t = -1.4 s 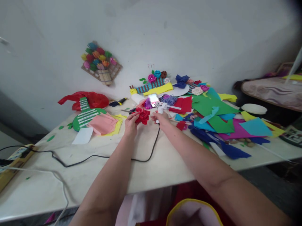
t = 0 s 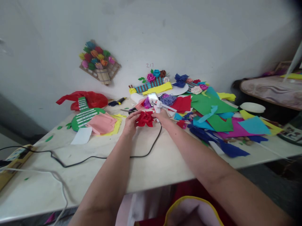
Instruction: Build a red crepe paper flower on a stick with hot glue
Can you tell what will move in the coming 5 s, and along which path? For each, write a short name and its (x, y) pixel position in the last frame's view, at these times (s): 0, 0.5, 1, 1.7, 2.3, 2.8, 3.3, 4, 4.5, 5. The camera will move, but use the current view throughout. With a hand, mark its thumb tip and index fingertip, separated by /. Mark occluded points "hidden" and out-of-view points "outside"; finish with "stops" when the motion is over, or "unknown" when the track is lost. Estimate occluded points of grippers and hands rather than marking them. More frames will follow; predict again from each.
red crepe paper flower: (146, 119) (146, 119) (146, 122) (147, 122) (146, 120) (147, 121) (149, 123) (145, 119) (140, 117) (138, 117)
white hot glue gun with black cord: (157, 107) (157, 106) (155, 108) (154, 108) (157, 105) (153, 107) (149, 107) (156, 105) (154, 107) (152, 110)
left hand: (140, 115)/(140, 111) (135, 114)/(135, 115) unknown
right hand: (152, 115)/(152, 110) (152, 115)/(151, 110) (151, 116)/(150, 112) (150, 115)/(150, 113) (154, 109)/(153, 109) (149, 114)/(151, 111) (148, 116)/(148, 112) (149, 111)/(152, 112) (150, 113)/(154, 116) (147, 117)/(153, 119)

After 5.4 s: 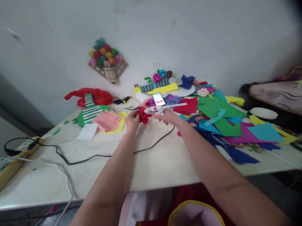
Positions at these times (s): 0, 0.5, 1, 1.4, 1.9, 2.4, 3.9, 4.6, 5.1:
red crepe paper flower: (143, 116) (144, 116) (148, 118) (152, 119) (154, 121) (153, 122) (149, 118) (142, 115) (142, 116)
white hot glue gun with black cord: (157, 110) (157, 111) (162, 105) (159, 105) (155, 106) (153, 108) (163, 102) (158, 108) (158, 110)
right hand: (152, 117)/(158, 119) (152, 117)/(157, 118) (155, 112)/(160, 114) (154, 113)/(155, 110) (153, 115)/(153, 111) (155, 116)/(153, 111) (155, 107)/(156, 107) (153, 115)/(159, 118) (152, 116)/(159, 119)

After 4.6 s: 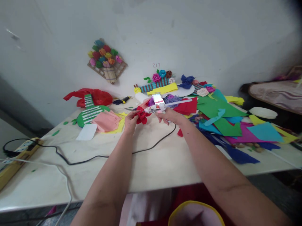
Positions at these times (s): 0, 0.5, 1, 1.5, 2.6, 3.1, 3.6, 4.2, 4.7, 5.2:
red crepe paper flower: (142, 116) (142, 116) (142, 116) (142, 116) (144, 116) (148, 118) (150, 120) stops
white hot glue gun with black cord: (158, 109) (157, 110) (157, 110) (157, 110) (160, 107) (161, 104) (157, 107) (157, 107) (162, 104) (165, 102)
left hand: (140, 115)/(139, 112) (140, 116)/(140, 112) (140, 116)/(141, 112) (140, 116)/(141, 112) (141, 116)/(141, 112) (146, 117)/(146, 114) (148, 119)/(149, 114) (148, 115)/(148, 115) stops
right hand: (153, 115)/(158, 118) (152, 116)/(158, 119) (152, 116)/(157, 118) (152, 116)/(157, 118) (154, 113)/(159, 115) (152, 111)/(154, 111) (149, 115)/(152, 115) (150, 115)/(150, 113) (153, 109)/(155, 108) (155, 105)/(157, 105)

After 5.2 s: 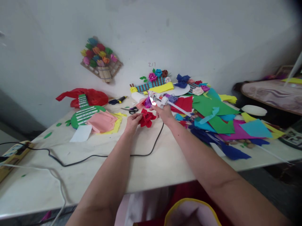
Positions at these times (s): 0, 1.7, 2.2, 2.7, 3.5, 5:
white hot glue gun with black cord: (160, 102) (160, 108) stops
right hand: (151, 105)/(153, 105) (150, 113)/(154, 110) stops

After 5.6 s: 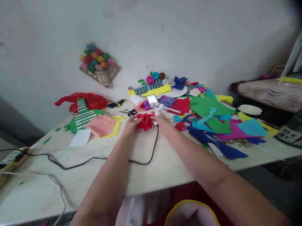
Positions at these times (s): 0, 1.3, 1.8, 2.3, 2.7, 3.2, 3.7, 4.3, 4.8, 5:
red crepe paper flower: (145, 122) (145, 124) (144, 125) (143, 125) (144, 126) (140, 123) (129, 116) (132, 115) (135, 117) (136, 116)
white hot glue gun with black cord: (158, 110) (151, 111) (150, 111) (149, 111) (149, 111) (150, 112) (145, 114) (139, 122) (143, 124) (143, 124)
left hand: (144, 118)/(140, 116) (140, 118)/(140, 119) (140, 118)/(140, 121) (139, 118)/(138, 120) (141, 118)/(141, 120) (135, 118)/(135, 118) (123, 115)/(121, 116) (125, 114)/(124, 114) (129, 115)/(128, 115) (130, 114)/(129, 116)
right hand: (148, 116)/(151, 113) (147, 118)/(149, 113) (146, 119)/(147, 114) (147, 118)/(148, 114) (147, 119)/(147, 114) (148, 116)/(149, 113) (152, 119)/(152, 113) (145, 124)/(145, 117) (149, 117)/(149, 119) (147, 116)/(149, 120)

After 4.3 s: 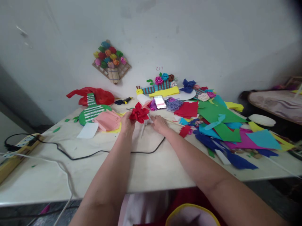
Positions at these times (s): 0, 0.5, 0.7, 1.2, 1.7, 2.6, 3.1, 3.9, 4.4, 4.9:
red crepe paper flower: (139, 114) (142, 115) (143, 115) (146, 114) (147, 119) (146, 115) (147, 116) (147, 121) stops
left hand: (133, 111)/(132, 111) (136, 113)/(136, 113) (137, 112)/(136, 114) (141, 111)/(140, 113) (145, 113)/(143, 116) (142, 113)/(141, 113) (142, 113)/(142, 113) (145, 115)/(143, 117) stops
right hand: (151, 123)/(150, 117) (155, 117)/(154, 119) (154, 115)/(155, 120) (153, 115)/(153, 117) (154, 118)/(155, 120) (154, 114)/(156, 114) (154, 116)/(155, 116) (154, 116)/(153, 114) (154, 117)/(152, 115) (153, 118)/(153, 117)

